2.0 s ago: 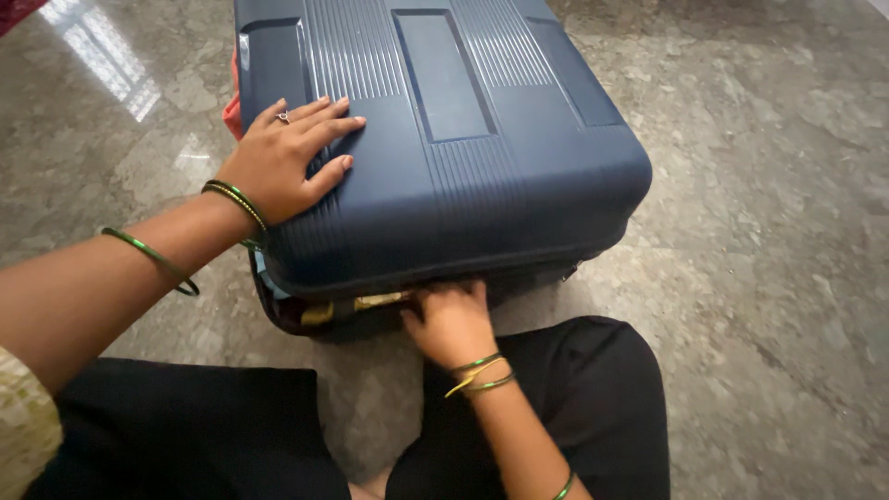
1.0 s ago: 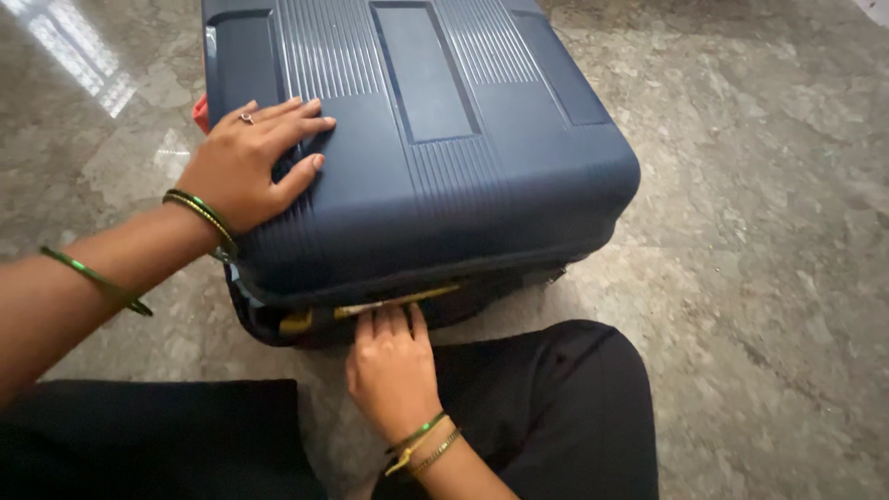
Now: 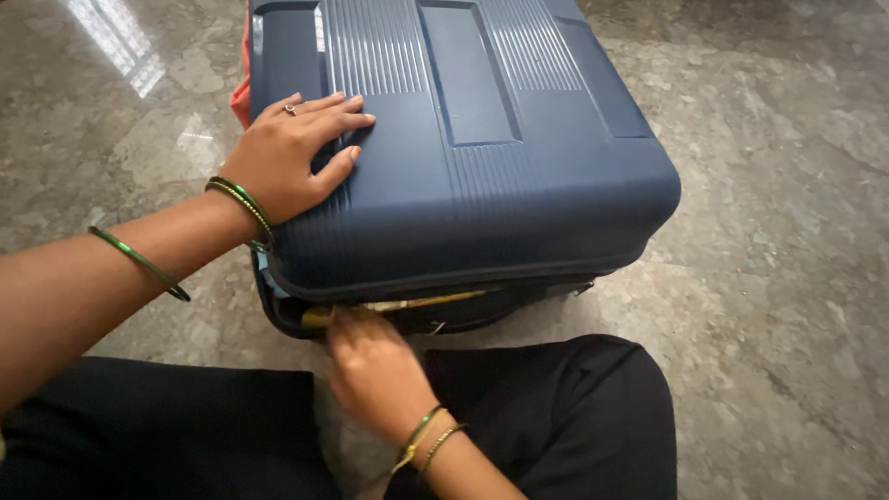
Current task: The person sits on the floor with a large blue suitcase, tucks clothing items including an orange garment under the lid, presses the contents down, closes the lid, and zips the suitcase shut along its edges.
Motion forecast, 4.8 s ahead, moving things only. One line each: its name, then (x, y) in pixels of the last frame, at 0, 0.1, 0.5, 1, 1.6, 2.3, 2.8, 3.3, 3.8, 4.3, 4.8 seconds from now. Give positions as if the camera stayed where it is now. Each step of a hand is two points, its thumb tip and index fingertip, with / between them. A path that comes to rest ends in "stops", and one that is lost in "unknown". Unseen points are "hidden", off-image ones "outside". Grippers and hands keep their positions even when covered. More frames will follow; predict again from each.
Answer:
left hand: (353, 157)/(364, 123) (352, 156)/(366, 122) (354, 157)/(367, 124) (357, 154)/(370, 124) (360, 152)/(373, 123) stops
right hand: (334, 364)/(334, 318) (320, 369)/(313, 320) (302, 350)/(312, 341) (282, 353)/(295, 339) (287, 350)/(296, 340) (283, 351)/(296, 340) (288, 318)/(297, 286) (284, 326)/(298, 313) (288, 333)/(301, 321) (411, 330)/(408, 306) (394, 351)/(389, 305)

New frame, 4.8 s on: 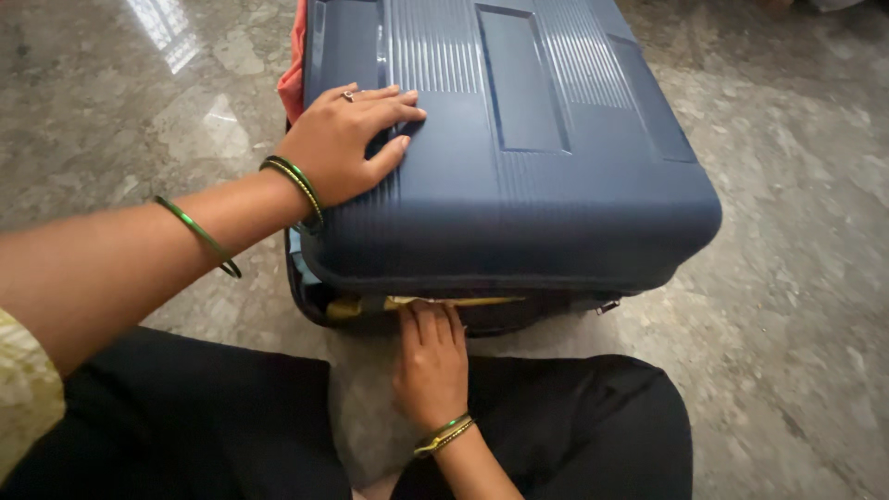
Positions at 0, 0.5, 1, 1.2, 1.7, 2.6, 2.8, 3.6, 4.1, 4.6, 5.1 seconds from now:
blue hard-shell suitcase: (500, 144) (504, 145) (502, 144) (501, 144) (501, 144) (463, 150) (443, 148) (439, 147) (442, 145) (443, 143) (453, 147)
yellow garment with gold trim: (414, 300) (415, 301) (406, 300) (404, 300) (470, 299) (404, 299) (410, 298) stops
left hand: (402, 144)/(415, 115) (402, 142)/(416, 117) (399, 142)/(412, 115) (401, 143)/(412, 115) (397, 145)/(411, 115) (366, 137)/(379, 108) (354, 130)/(368, 97) (350, 138)/(371, 102) (369, 141)/(384, 112) (372, 140)/(383, 119) (378, 146)/(388, 119)
right hand: (406, 349)/(407, 302) (405, 327)/(408, 311) (406, 336)/(414, 299) (403, 344)/(415, 297) (381, 329)/(398, 318) (456, 336)/(467, 301) (490, 320)/(499, 289) (583, 283)/(596, 286) (589, 286)/(618, 280) (587, 294)/(586, 290) (577, 292)/(576, 296)

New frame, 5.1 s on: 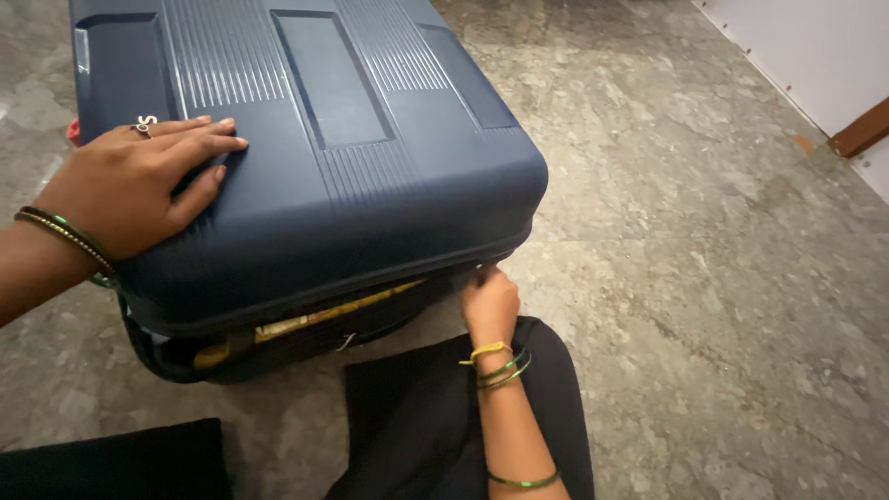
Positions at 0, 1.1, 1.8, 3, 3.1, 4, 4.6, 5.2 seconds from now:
blue hard-shell suitcase: (308, 160) (313, 158) (332, 145) (341, 142) (345, 147) (342, 152) (353, 148) (366, 138)
left hand: (216, 175)/(222, 145) (215, 171)/(225, 144) (227, 173)/(237, 151) (141, 256)/(162, 261) (136, 267)/(167, 276) (110, 282)/(139, 274) (156, 252)/(184, 285) (178, 235)/(218, 265)
right hand: (475, 269)/(476, 272) (397, 307)/(401, 300) (301, 350)/(310, 347) (567, 199)/(547, 192) (564, 198)/(543, 188) (574, 197)/(545, 178) (578, 201)/(574, 196) (257, 349)/(238, 347)

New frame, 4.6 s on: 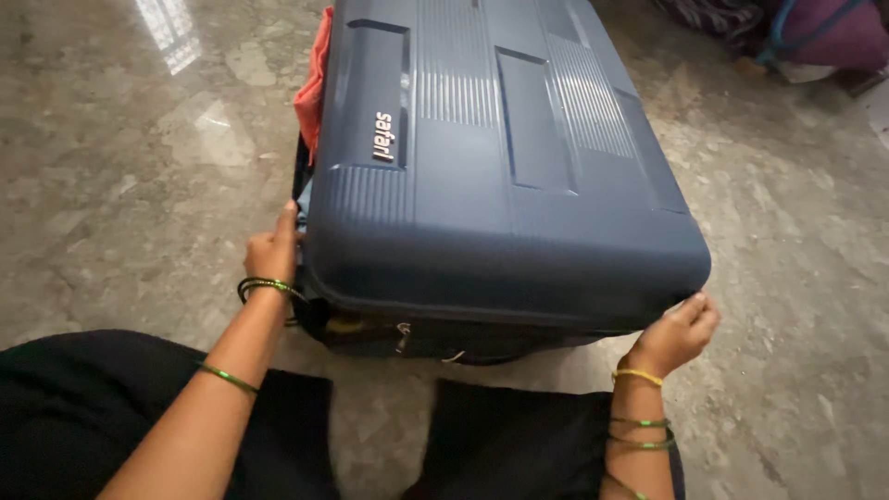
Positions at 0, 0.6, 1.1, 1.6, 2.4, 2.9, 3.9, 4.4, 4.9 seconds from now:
blue hard-shell suitcase: (493, 174) (506, 167) (511, 167) (513, 168) (508, 176) (489, 177) (498, 178) (499, 184) (501, 187)
left hand: (293, 210)/(300, 244) (321, 203)/(334, 237) (338, 210)/(343, 240) (347, 218)/(342, 231) (325, 240)/(337, 222) (302, 236)/(325, 234) (287, 241)/(296, 237) (276, 250)/(293, 252) (281, 255)/(281, 247)
right hand: (703, 295)/(697, 287) (360, 329)/(341, 320) (381, 307)/(362, 305) (385, 311)/(375, 315) (384, 306)/(367, 326) (359, 300)/(330, 318) (738, 280)/(697, 256) (736, 268)/(708, 259) (744, 278)/(715, 272)

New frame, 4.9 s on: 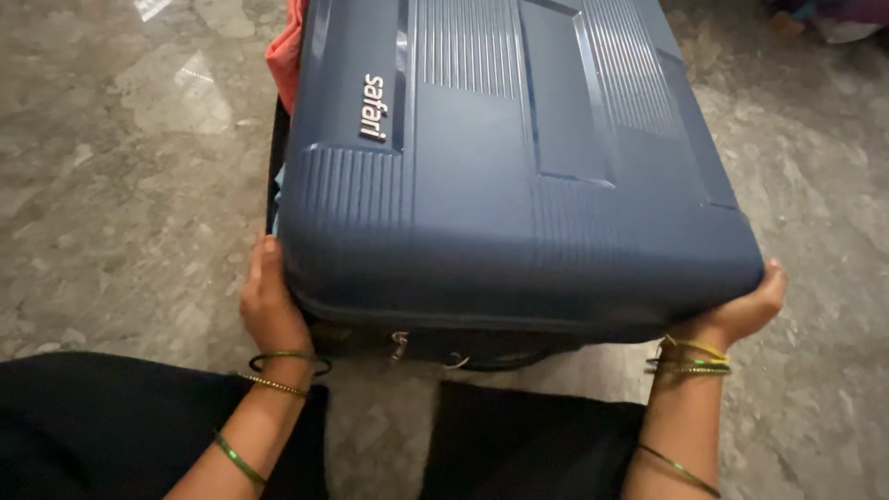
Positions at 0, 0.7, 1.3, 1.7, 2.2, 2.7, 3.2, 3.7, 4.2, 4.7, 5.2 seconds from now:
blue hard-shell suitcase: (511, 164) (515, 143) (492, 145) (513, 143) (513, 144) (522, 141) (520, 139) (516, 138) (523, 138) (504, 149) (497, 135)
left hand: (265, 241)/(266, 229) (282, 240)/(309, 233) (296, 242)/(326, 224) (348, 266)/(349, 253) (347, 266)/(343, 254) (364, 247)/(340, 242) (347, 202)/(320, 207) (328, 193)/(310, 194) (371, 244)/(353, 253) (387, 269)/(360, 281) (387, 264)/(365, 272)
right hand: (771, 268)/(741, 260) (331, 168)/(363, 119) (353, 194)/(378, 141) (403, 213)/(422, 167) (399, 193)/(421, 171) (394, 192)/(409, 161) (700, 232)/(741, 272) (684, 225)/(741, 277) (731, 216)/(768, 234) (742, 235)/(740, 217) (588, 326)/(602, 313)

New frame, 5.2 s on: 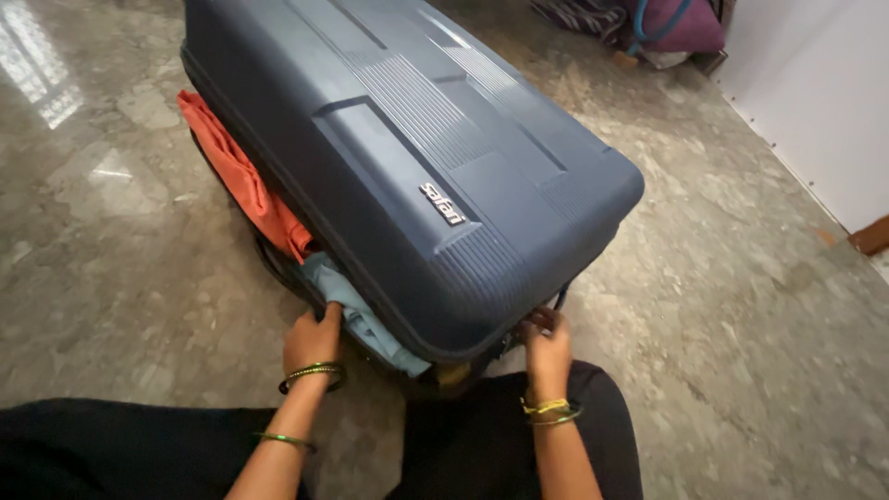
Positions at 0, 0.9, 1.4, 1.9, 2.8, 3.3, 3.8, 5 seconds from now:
orange garment: (246, 181) (246, 181) (246, 181) (244, 160) (249, 175) (246, 169) (243, 169) (276, 175)
light blue garment: (361, 317) (340, 289) (343, 307) stops
left hand: (338, 303)/(319, 317) (389, 334)/(368, 299) (322, 254)/(305, 244) (313, 204)/(270, 170) (323, 253)/(320, 217) (295, 215)/(299, 207) (341, 260)/(320, 228) (402, 291)/(316, 269)
right hand: (528, 320)/(537, 306) (382, 404)/(405, 358) (394, 400)/(395, 369) (397, 394)/(403, 357) (342, 386)/(344, 344) (357, 379)/(360, 345) (330, 286)/(317, 237) (352, 260)/(364, 245)

